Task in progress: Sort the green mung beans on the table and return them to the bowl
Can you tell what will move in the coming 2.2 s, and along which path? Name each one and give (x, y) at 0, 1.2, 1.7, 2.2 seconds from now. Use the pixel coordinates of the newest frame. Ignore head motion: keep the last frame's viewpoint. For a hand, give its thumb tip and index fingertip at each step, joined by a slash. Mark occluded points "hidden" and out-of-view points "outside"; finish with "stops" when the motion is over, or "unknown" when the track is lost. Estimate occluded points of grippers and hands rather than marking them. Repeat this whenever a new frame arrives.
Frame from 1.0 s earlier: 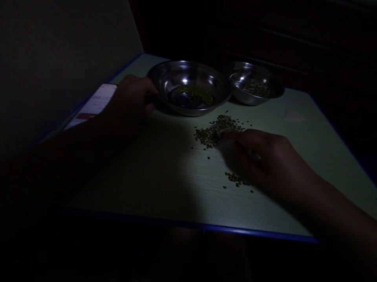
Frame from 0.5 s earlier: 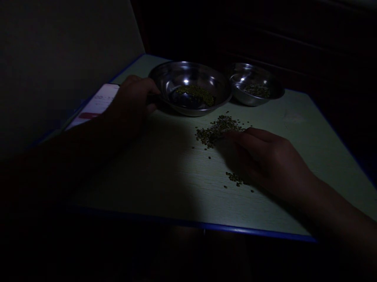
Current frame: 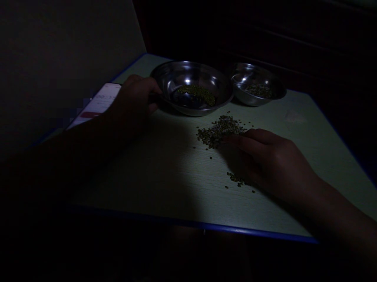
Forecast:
right hand: (242, 155)/(225, 141) (238, 152)/(223, 138) stops

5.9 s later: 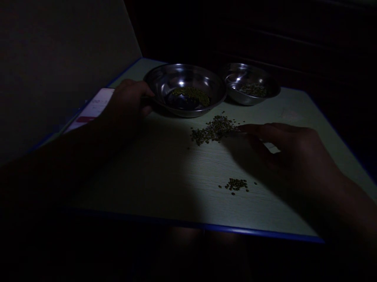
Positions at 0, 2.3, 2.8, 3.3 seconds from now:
small metal spoon: (232, 133) (228, 136) (228, 136) (223, 140)
right hand: (254, 143)/(238, 130) (246, 149)/(233, 141) (246, 145)/(233, 136) (241, 150)/(226, 140)

